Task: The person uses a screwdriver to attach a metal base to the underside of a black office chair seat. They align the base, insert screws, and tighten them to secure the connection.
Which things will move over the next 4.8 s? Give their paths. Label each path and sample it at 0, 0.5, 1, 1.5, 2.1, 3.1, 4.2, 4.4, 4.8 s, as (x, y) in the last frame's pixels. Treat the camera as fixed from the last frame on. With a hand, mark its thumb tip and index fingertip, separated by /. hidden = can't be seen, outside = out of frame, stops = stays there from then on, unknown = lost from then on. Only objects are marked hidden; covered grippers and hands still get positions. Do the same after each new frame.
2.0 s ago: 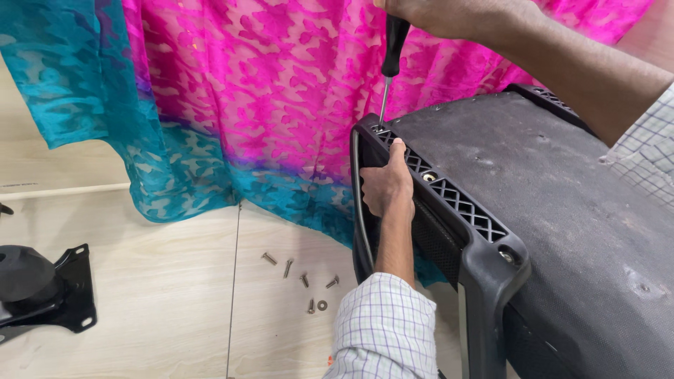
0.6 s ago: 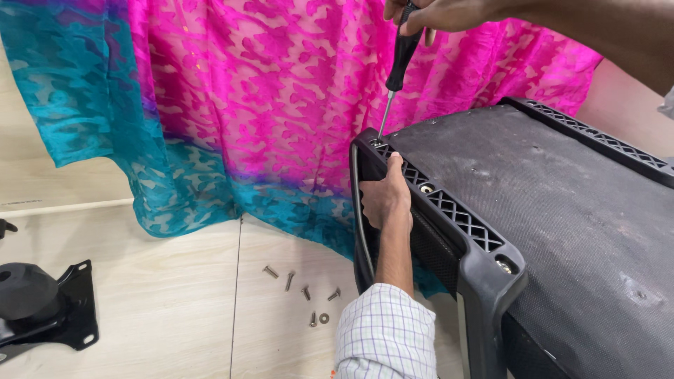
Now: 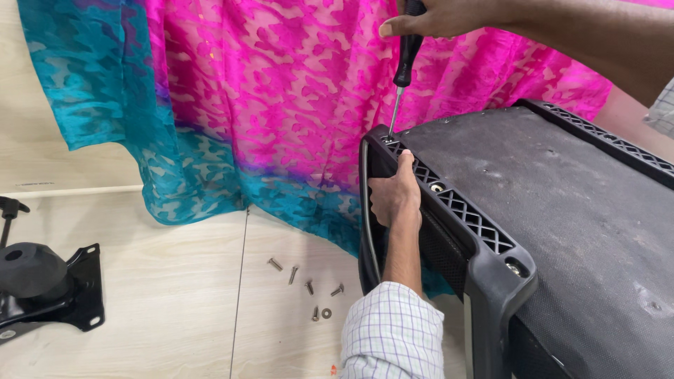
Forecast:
black-handled screwdriver: (405, 63) (397, 65) (413, 66) (413, 67) (417, 66) (407, 66) (551, 218) (576, 227) (559, 229)
left hand: (408, 154)/(383, 180) (410, 154)/(385, 182) (409, 154)/(388, 180) (412, 154)/(387, 182) (408, 157)/(388, 180) (409, 155)/(389, 181) (328, 300)/(323, 300) (310, 303)/(299, 300) (302, 289)/(281, 283)
right hand: (391, 33)/(413, 29) (389, 40)/(400, 32) (398, 38)/(429, 31) (413, 40)/(409, 29) (408, 41)/(437, 34) (390, 34)/(421, 30) (555, 170)/(526, 186) (549, 172)/(521, 187) (519, 192)/(498, 202)

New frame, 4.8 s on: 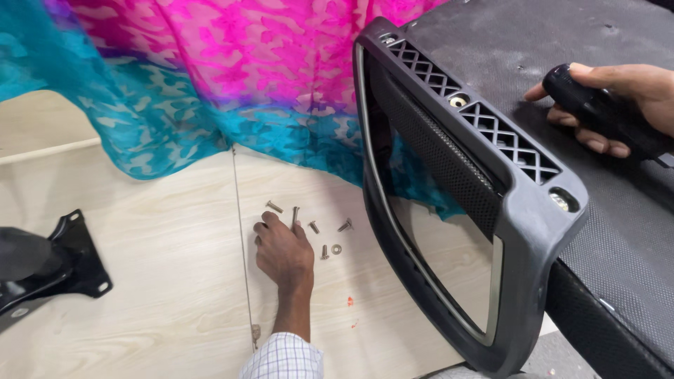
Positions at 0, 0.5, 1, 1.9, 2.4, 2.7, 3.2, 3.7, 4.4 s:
black-handled screwdriver: (621, 121) (607, 89) (633, 65) (577, 97) (559, 92) (559, 91) (557, 100) outside outside
long silver screw: (295, 217) (281, 196) (353, 121) (477, 95) (469, 99) (470, 100) (470, 100) (471, 100) (482, 97)
left hand: (297, 225)/(273, 222) (281, 206)/(276, 210) (347, 136)/(348, 138) (468, 102)/(455, 101) (454, 106)/(445, 98) (454, 103)/(447, 94) (462, 100)/(453, 91) (472, 98)/(455, 95) (471, 90)/(464, 91)
right hand: (571, 75)/(535, 93) (586, 59)/(550, 85) (605, 69)/(575, 72) (488, 85)/(494, 72) (475, 83)/(495, 63) (471, 87)/(488, 63) (459, 98)/(481, 80) outside outside

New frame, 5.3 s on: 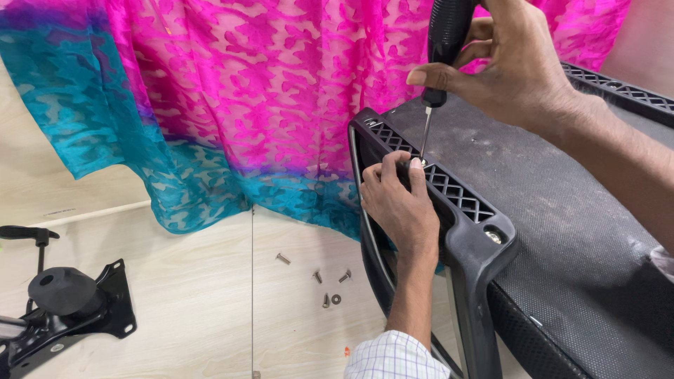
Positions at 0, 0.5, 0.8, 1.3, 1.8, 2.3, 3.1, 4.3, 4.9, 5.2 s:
black-handled screwdriver: (439, 74) (434, 71) (434, 73) (425, 81) (429, 82) (417, 82) (436, 77) (440, 74) (444, 59) (422, 75)
left hand: (420, 161)/(416, 162) (423, 162)/(420, 159) (424, 161)/(413, 156) (430, 163)/(417, 156) (438, 138)/(421, 142) (425, 139)/(428, 140) (439, 144)/(424, 146) (433, 138)/(434, 130) (436, 143)/(430, 136) (436, 148)/(420, 140)
right hand: (429, 75)/outside (422, 91)/outside (417, 92)/(443, 15) (409, 103)/(432, 74) (397, 104)/(431, 85) (426, 84)/(413, 63) (409, 112)/(428, 33) (430, 133)/(431, 124) (433, 126)/(426, 123) (420, 138)/(423, 130)

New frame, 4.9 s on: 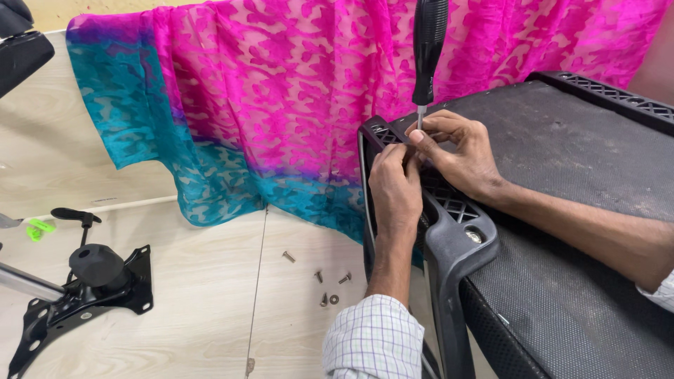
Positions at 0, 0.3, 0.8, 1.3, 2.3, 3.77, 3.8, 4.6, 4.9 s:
black-handled screwdriver: (424, 78) (406, 91) (411, 95) (421, 96) (411, 83) (428, 86) stops
left hand: (418, 153)/(414, 147) (420, 158)/(406, 150) (420, 157)/(409, 160) (420, 166)/(404, 159) (423, 162)/(414, 162) (425, 152)/(419, 157) (426, 152)/(418, 157) (427, 156)/(418, 162) (427, 156)/(418, 152)
right hand: (414, 138)/(410, 135) (404, 149)/(408, 141) (409, 148)/(402, 137) (407, 149)/(415, 143) (423, 114)/(422, 86) (429, 102)/(409, 83) (430, 104)/(409, 82) (420, 120)/(404, 90) (427, 117)/(409, 90)

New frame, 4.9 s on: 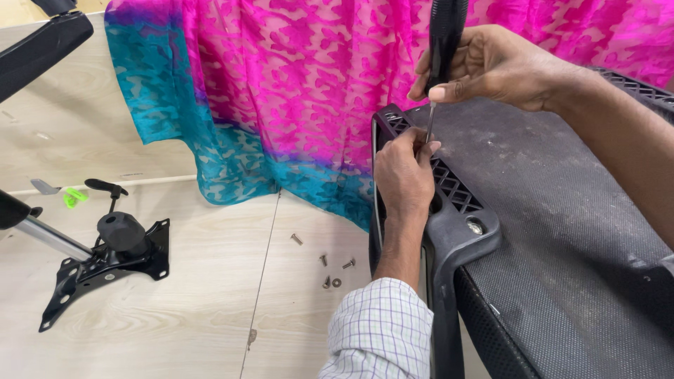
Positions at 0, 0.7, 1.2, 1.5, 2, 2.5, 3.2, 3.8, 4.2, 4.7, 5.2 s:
black-handled screwdriver: (439, 72) (439, 81) (444, 81) (448, 82) (442, 78) (434, 80) (429, 75) (445, 77) (442, 75) (435, 75) (445, 70)
left hand: (437, 143)/(428, 139) (436, 146)/(427, 145) (443, 147)/(430, 149) (440, 147)/(431, 149) (445, 143)/(426, 145) (438, 141)/(430, 140) (426, 134)/(430, 135) (439, 143)/(431, 142) (428, 143)/(429, 138) (437, 147)/(428, 142) (431, 144)/(432, 146)
right hand: (437, 101)/(421, 73) (450, 83)/(439, 64) (438, 106)/(448, 56) (450, 97)/(431, 65) (431, 108)/(437, 70) (439, 94)/(424, 60) (438, 85)/(415, 37) (435, 98)/(428, 53) (438, 91)/(434, 60) (421, 98)/(420, 62) (446, 95)/(430, 57)

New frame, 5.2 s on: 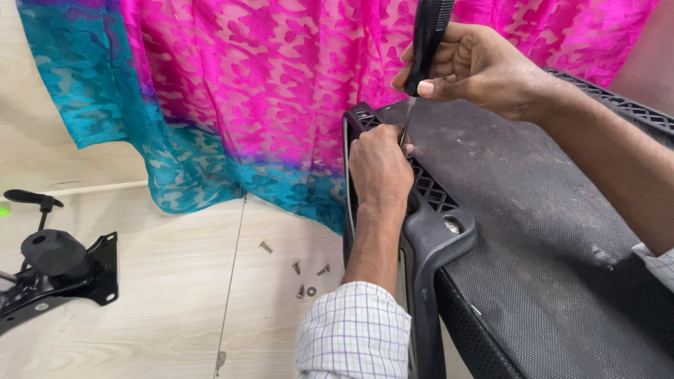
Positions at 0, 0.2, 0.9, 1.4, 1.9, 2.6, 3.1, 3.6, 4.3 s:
left hand: (405, 144)/(406, 146) (407, 144)/(406, 144) (406, 130)/(404, 131) (392, 136)/(404, 127) (411, 133)/(411, 131) (410, 129)/(409, 131) (417, 125)/(414, 132) (415, 121)/(413, 130) (409, 126)/(407, 132)
right hand: (420, 94)/(403, 54) (418, 98)/(414, 58) (405, 91)/(399, 55) (396, 85)/(399, 48) (404, 95)/(398, 48) (426, 41)/(408, 6) (399, 61)/outside (403, 71)/outside (399, 84)/outside

